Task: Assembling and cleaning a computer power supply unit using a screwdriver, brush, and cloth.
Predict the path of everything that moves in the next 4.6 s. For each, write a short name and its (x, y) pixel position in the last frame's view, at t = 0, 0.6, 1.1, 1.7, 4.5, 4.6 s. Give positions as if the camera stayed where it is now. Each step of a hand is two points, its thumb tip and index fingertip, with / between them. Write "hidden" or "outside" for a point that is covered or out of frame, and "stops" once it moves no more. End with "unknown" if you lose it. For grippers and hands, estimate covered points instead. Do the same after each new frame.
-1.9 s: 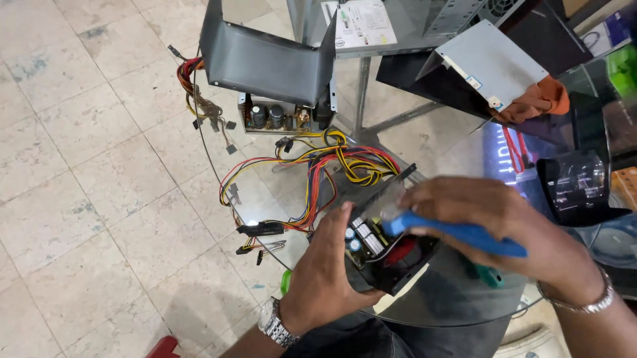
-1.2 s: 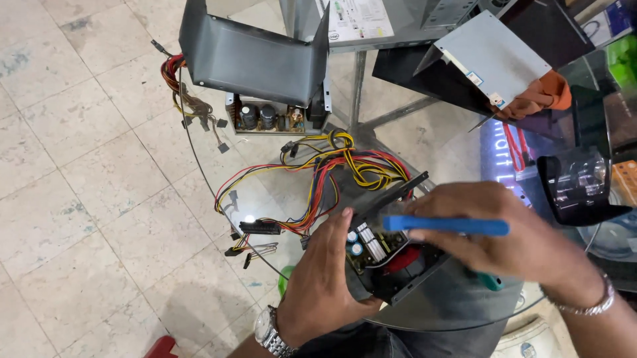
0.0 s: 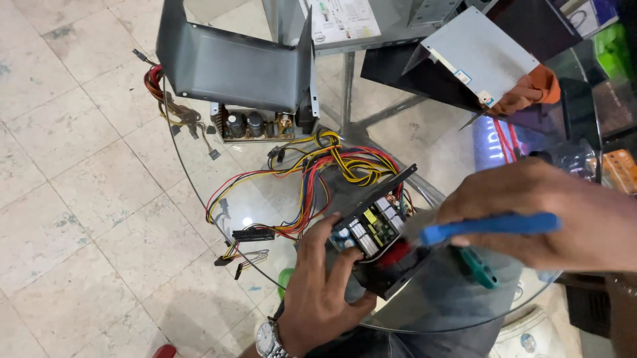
blue-handled paintbrush: (473, 227) (511, 171) (415, 140) (438, 140) stops
black power supply unit with red fan and colored cables: (380, 237) (390, 237) (405, 232) stops
black U-shaped power supply cover: (237, 68) (237, 68) (237, 68) (217, 59) hidden (431, 233)
orange cloth: (532, 89) (532, 89) (532, 89) (532, 89) (538, 59) (546, 51)
left hand: (373, 281)/(357, 250) (382, 293)/(361, 256) (449, 351)/(426, 312) (306, 77)/(287, 79) unknown
right hand: (454, 258)/(415, 231) (491, 182)/(486, 155) (422, 149)/(415, 123) outside/(504, 340) (552, 82)/(556, 76) (569, 78)/(577, 71)

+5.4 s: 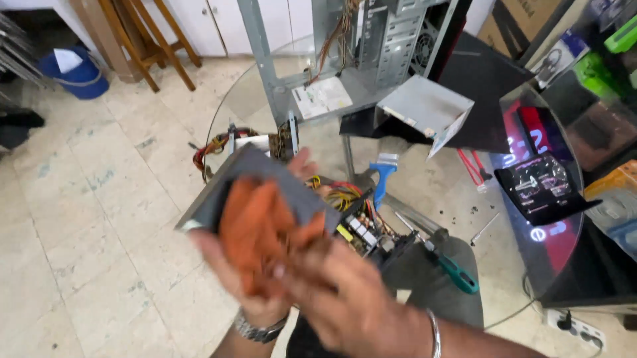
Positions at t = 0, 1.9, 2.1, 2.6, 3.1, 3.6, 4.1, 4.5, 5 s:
black U-shaped power supply cover: (254, 179) (255, 192) (241, 255) (291, 271) (291, 242) (277, 242) (331, 219) (363, 182) (461, 175)
orange cloth: (261, 231) (247, 248) (274, 221) (273, 195) (308, 138) (500, 72) (476, 97) (480, 113) (480, 113)
left hand: (200, 242)/(301, 164) outside/(197, 329) (178, 296)/(224, 226) (199, 227)/(249, 161) (202, 250)/(280, 166) (209, 235)/(309, 150) (266, 186)/(374, 157) (324, 166)/(383, 127) (326, 254)/(321, 217)
right hand: (313, 271)/(292, 248) (297, 294)/(292, 279) (331, 269)/(319, 249) (309, 245)/(293, 230) (322, 209)/(318, 198) (529, 79)/(528, 76) (482, 109)/(482, 103) (375, 286)/(409, 171) (475, 249)/(491, 175)

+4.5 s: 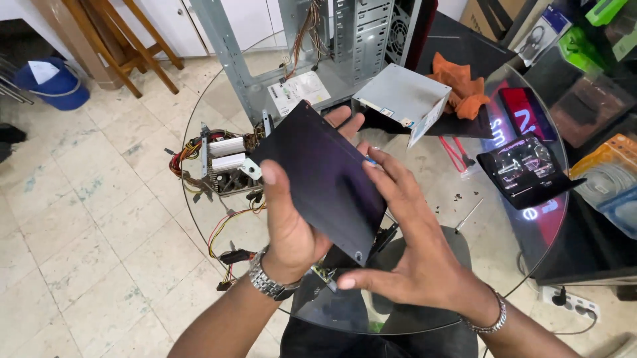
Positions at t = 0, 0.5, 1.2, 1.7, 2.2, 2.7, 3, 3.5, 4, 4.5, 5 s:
black power supply unit with red fan and colored cables: (333, 271) (333, 271) (333, 271) (333, 271) (333, 271) (333, 271) (333, 271) (322, 257) (347, 256) (348, 229) (301, 244)
black U-shaped power supply cover: (318, 179) (428, 161) (337, 220) (348, 230) (343, 232) (341, 236) (341, 237) (332, 232) (356, 237) (358, 224) (326, 241)
left hand: (268, 168)/(340, 116) (283, 260)/(278, 220) (332, 280)/(268, 208) (354, 289)/(286, 228) (347, 290)/(285, 233) (350, 298)/(302, 239) (349, 298)/(301, 240) (348, 287)/(288, 227) (369, 307)/(334, 202) (354, 260)/(314, 189) (337, 284)/(268, 218)
right hand: (339, 288)/(367, 163) (445, 238)/(459, 159) (401, 214)/(344, 187) (411, 220)/(355, 200) (380, 242)/(360, 203) (374, 257)/(360, 205) (368, 262)/(358, 208) (358, 279)/(377, 214) (355, 283)/(393, 208) (362, 266)/(399, 193) (344, 293)/(371, 237)

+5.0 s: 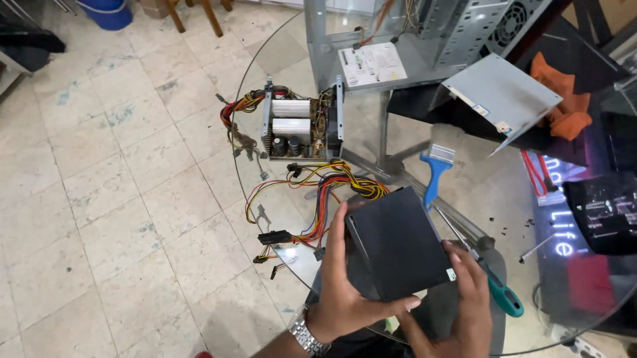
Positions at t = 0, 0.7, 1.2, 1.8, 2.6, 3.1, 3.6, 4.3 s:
black power supply unit with red fan and colored cables: (393, 249) (387, 269) (387, 269) (386, 276) (365, 272) (363, 276) (388, 285) (421, 274)
black U-shaped power supply cover: (400, 244) (398, 267) (393, 267) (390, 274) (365, 272) (361, 295) (390, 314) (449, 279)
left hand: (412, 298)/(342, 203) (367, 317)/(355, 199) (362, 316)/(365, 195) (378, 324)/(364, 197) (351, 316)/(342, 200) (356, 300)/(338, 231) (360, 310)/(352, 232) (403, 316)/(387, 223)
right hand: (402, 302)/(452, 252) (419, 298)/(409, 241) (414, 287)/(403, 243) (406, 329)/(401, 247) (366, 321)/(409, 231) (347, 348)/(349, 276) (460, 316)/(450, 258) (429, 328)/(454, 238)

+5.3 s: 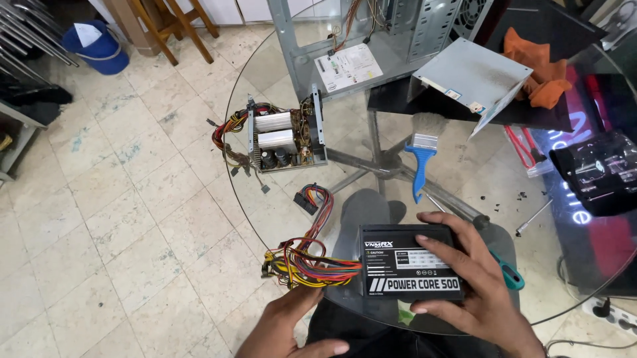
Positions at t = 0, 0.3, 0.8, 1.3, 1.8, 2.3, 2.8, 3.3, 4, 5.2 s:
black power supply unit with red fan and colored cables: (410, 262) (411, 253) (407, 253) (405, 252) (410, 259) (414, 258) (412, 253) (411, 248) (413, 246) (401, 226)
black U-shaped power supply cover: (410, 264) (411, 256) (407, 258) (405, 261) (411, 275) (414, 269) (412, 260) (411, 250) (413, 247) (392, 219)
left hand: (348, 342)/(342, 272) (373, 320)/(333, 252) (399, 308)/(369, 220) (388, 312)/(364, 214) (382, 329)/(367, 221) (387, 317)/(371, 221) (391, 307)/(371, 220) (385, 300)/(368, 212) (393, 277)/(372, 210) (367, 241)/(374, 175)
right hand: (415, 305)/(419, 237) (399, 300)/(405, 260) (387, 296)/(386, 268) (397, 305)/(383, 278) (401, 316)/(387, 295) (400, 312)/(391, 289) (395, 302)/(391, 275) (402, 296)/(386, 267) (422, 299)/(458, 199) (392, 271)/(452, 198)

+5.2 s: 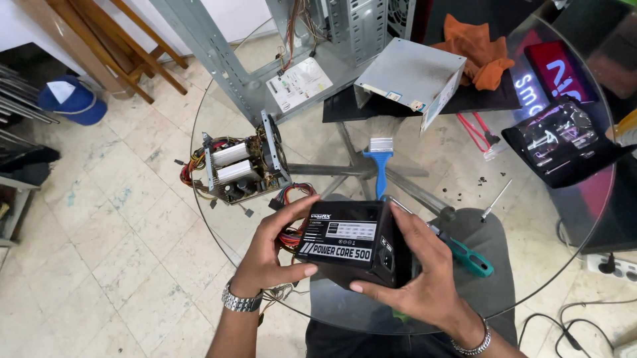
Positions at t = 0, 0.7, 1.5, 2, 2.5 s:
black power supply unit with red fan and colored cables: (350, 242) (344, 246) (348, 241) (350, 257) (343, 250)
black U-shaped power supply cover: (340, 237) (325, 244) (348, 273) (350, 262) (343, 252)
left hand: (317, 264)/(318, 197) (358, 283)/(352, 222) (329, 259)/(306, 217) (334, 221)/(328, 209) (325, 216)/(314, 208)
right hand: (352, 285)/(393, 206) (356, 283)/(368, 214) (361, 276)/(375, 202) (387, 244)/(378, 226) (374, 225)/(380, 238)

